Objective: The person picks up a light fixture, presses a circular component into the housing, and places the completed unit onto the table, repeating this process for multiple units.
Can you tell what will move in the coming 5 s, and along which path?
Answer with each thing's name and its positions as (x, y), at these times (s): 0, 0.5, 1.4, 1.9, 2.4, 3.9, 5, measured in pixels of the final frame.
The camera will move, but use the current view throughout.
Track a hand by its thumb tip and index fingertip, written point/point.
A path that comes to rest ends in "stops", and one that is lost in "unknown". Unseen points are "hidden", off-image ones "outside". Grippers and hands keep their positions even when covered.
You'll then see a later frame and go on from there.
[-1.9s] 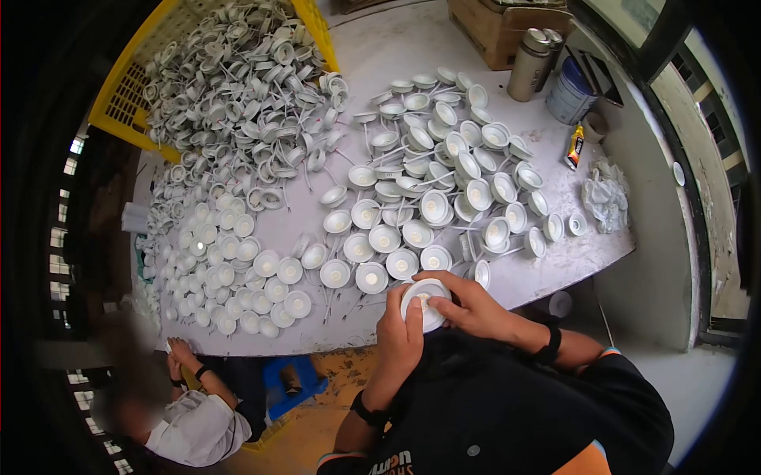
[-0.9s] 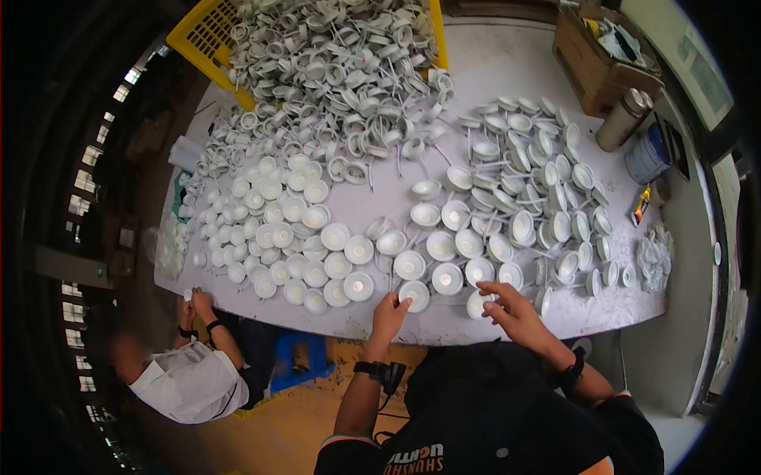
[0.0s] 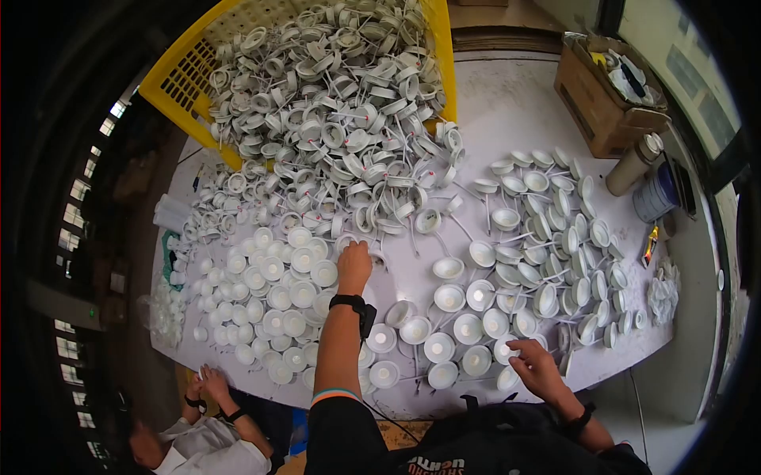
white round light fixture: (373, 255) (499, 374) (597, 384) (584, 382) (584, 380) (578, 395) (537, 368)
white circular reflector insert: (639, 319) (639, 319) (639, 319) (641, 319) (642, 316) (576, 394) (537, 368)
left hand: (367, 255)/(363, 243) (487, 371)/(479, 361) (589, 398)/(580, 395) (580, 393)/(573, 392) (579, 392)/(574, 390) (572, 394)/(563, 391) (537, 381)/(530, 369)
right hand: (512, 361)/(510, 345) (519, 386)/(513, 358) (595, 399)/(590, 378) (635, 326)/(649, 310) (635, 325)/(648, 310) (588, 392)/(587, 372) (563, 386)/(562, 353)

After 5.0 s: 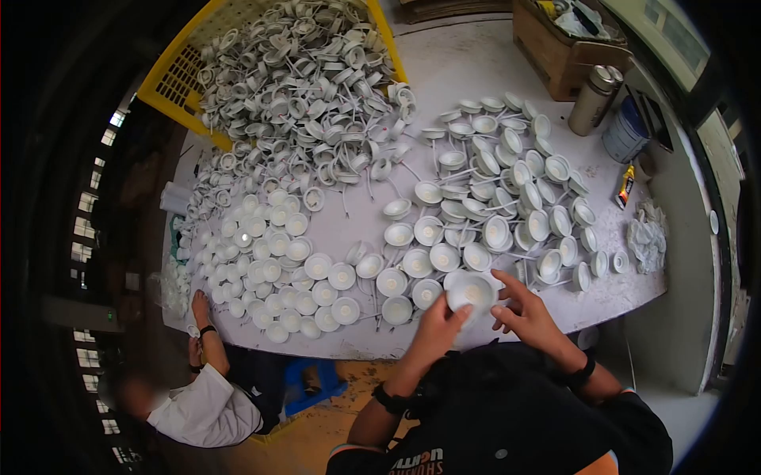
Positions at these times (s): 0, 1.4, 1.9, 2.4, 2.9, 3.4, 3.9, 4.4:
white round light fixture: (471, 293) hidden (343, 228) stops
white round light fixture: hidden (361, 173) (460, 196) (520, 314) (536, 322) (568, 307) (541, 302) (528, 309)
left hand: (469, 305)/(465, 295) (368, 185)/(363, 190) (419, 248)/(422, 252) (508, 336)/(501, 314) (523, 338)/(518, 326) (557, 321)/(549, 314) (534, 315)/(530, 312) (522, 323)/(517, 320)
right hand: (495, 311)/(494, 276) (488, 277)/(486, 261) (513, 264)/(481, 275) (522, 306)/(519, 296) (528, 326)/(523, 314) (590, 278)/(580, 263) (614, 269)/(625, 246) (618, 268)/(625, 246)

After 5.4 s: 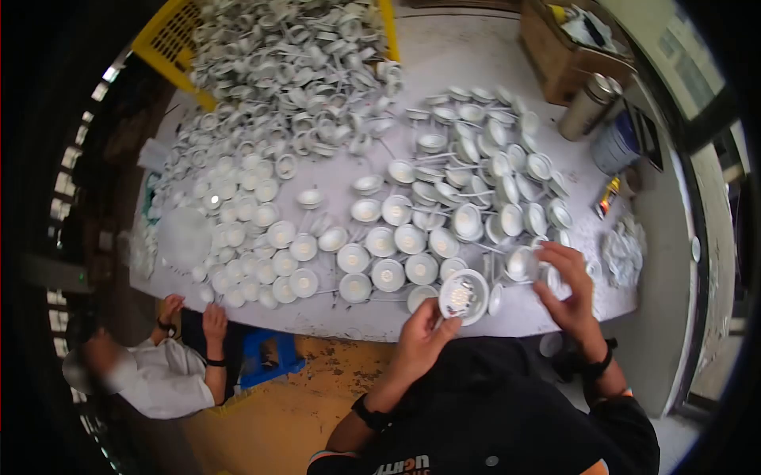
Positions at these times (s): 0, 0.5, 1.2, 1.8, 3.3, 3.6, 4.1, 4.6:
white round light fixture: (464, 297) (448, 311) (463, 313) (461, 314) (321, 274) (329, 270) (322, 269) (322, 269)
white circular reflector insert: (551, 277) (451, 312) (463, 313) (462, 314) (322, 274) (329, 271) hidden hidden
left hand: (458, 320)/(457, 307) (436, 331)/(435, 316) (453, 327)/(451, 311) (457, 318)/(449, 303) (318, 279)/(319, 276) (328, 274)/(319, 270) (291, 169)/(297, 169) (323, 152)/(326, 161)
right hand: (538, 286)/(542, 256) (451, 336)/(441, 301) (475, 306)/(466, 281) (472, 310)/(463, 286) (418, 291)/(413, 277) (419, 291)/(412, 282) (416, 276)/(413, 266) (428, 265)/(428, 254)

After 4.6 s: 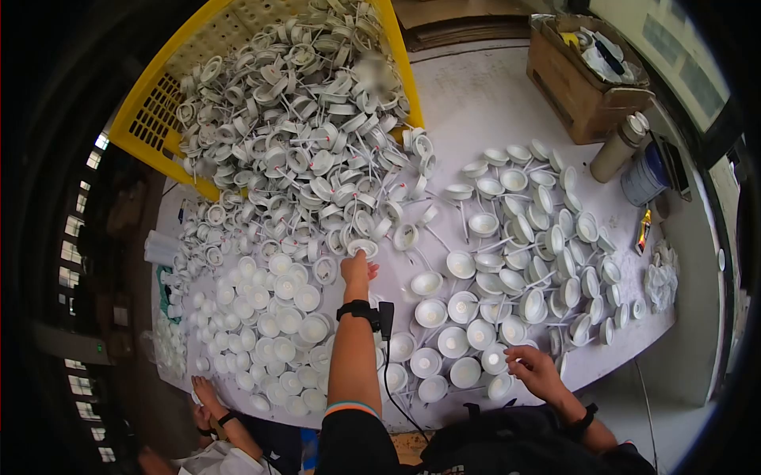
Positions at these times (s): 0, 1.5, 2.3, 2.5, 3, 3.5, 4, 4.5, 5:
white round light fixture: (361, 249) (587, 418) (570, 395) (568, 386) (587, 389) (577, 410) stops
white circular reflector insert: (637, 309) (637, 309) (639, 309) (637, 307) (641, 342) (580, 411) (572, 409) stops
left hand: (363, 248)/(366, 256) (568, 430)/(562, 425) (550, 405)/(548, 402) (548, 399)/(548, 396) (571, 404)/(567, 401) (561, 421)/(555, 415) (560, 417)/(556, 407) (562, 412)/(559, 398) (557, 412)/(552, 399)
right hand: (511, 365)/(508, 353) (576, 430)/(570, 412) (630, 319)/(645, 298) (630, 317)/(643, 297) (635, 356)/(647, 327) (574, 427)/(590, 388) (578, 405)/(570, 389) (584, 402)/(578, 377) (580, 406)/(572, 384)

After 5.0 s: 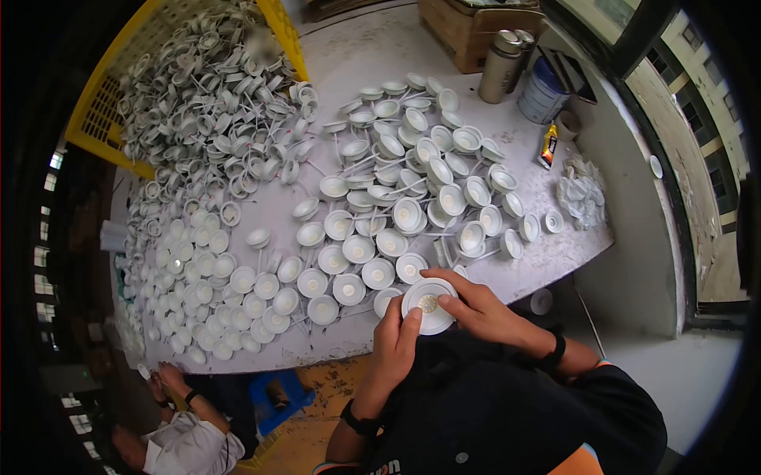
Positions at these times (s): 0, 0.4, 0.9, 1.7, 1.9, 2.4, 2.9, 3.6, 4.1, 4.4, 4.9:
white round light fixture: (429, 305) (436, 307) (435, 309) (385, 313) (239, 260) (247, 241) stops
white round light fixture: (230, 214) (230, 214) (230, 214) (230, 214) (230, 214) (230, 214) (236, 213) (314, 308) (400, 308) (415, 311) (441, 292)
white circular reflector insert: (429, 305) (436, 307) (436, 309) (375, 315) (230, 262) (241, 240) hidden hidden hidden hidden hidden
left hand: (415, 309)/(415, 298) (423, 312)/(420, 296) (424, 312)/(420, 297) (373, 315)/(370, 314) (241, 270)/(251, 275) (249, 240)/(247, 243) (243, 219)/(240, 219) (296, 298)/(289, 260) (392, 332)/(390, 315) (391, 324)/(402, 310) (415, 295)/(429, 293)
right hand: (440, 300)/(427, 275) (442, 304)/(428, 278) (442, 303)/(432, 275) (395, 311)/(387, 279) (376, 317)/(366, 283) (367, 301)/(361, 281) (356, 285)/(352, 266) (339, 303)/(334, 283) (403, 304)/(400, 303) (415, 315)/(410, 304) (478, 271)/(467, 260)

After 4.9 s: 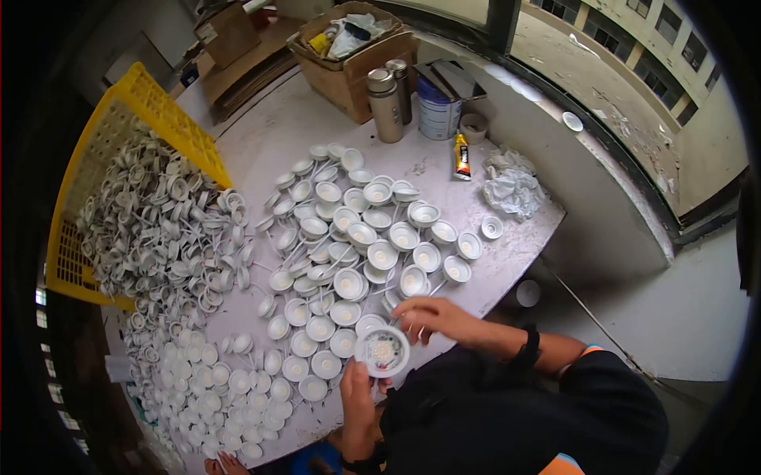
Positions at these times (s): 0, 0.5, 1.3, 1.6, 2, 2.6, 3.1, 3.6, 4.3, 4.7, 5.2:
white round light fixture: (382, 350) (381, 354) (365, 364) (357, 377) (362, 381) (363, 379) (359, 387) (358, 382) (229, 338) (263, 322) (274, 306)
white circular reflector insert: (491, 227) (491, 228) (367, 361) (358, 377) (362, 381) (363, 379) (360, 387) (358, 382) (229, 337) (263, 322) (274, 306)
left hand: (357, 362)/(374, 353) (366, 367)/(375, 357) (364, 382)/(366, 365) (357, 394)/(359, 379) (357, 396)/(355, 379) (361, 392)/(349, 376) (349, 388)/(346, 374) (332, 389)/(343, 377) (235, 342)/(245, 344) (265, 323)/(258, 330) (243, 279)/(247, 282)
right hand: (404, 323)/(395, 315) (488, 243)/(493, 213) (387, 377)/(357, 343) (372, 397)/(337, 362) (363, 378)/(347, 361) (366, 374)/(343, 358) (361, 381)/(341, 366) (361, 377)/(339, 364) (335, 368)/(324, 351) (338, 349)/(331, 337) (339, 334)/(334, 322)

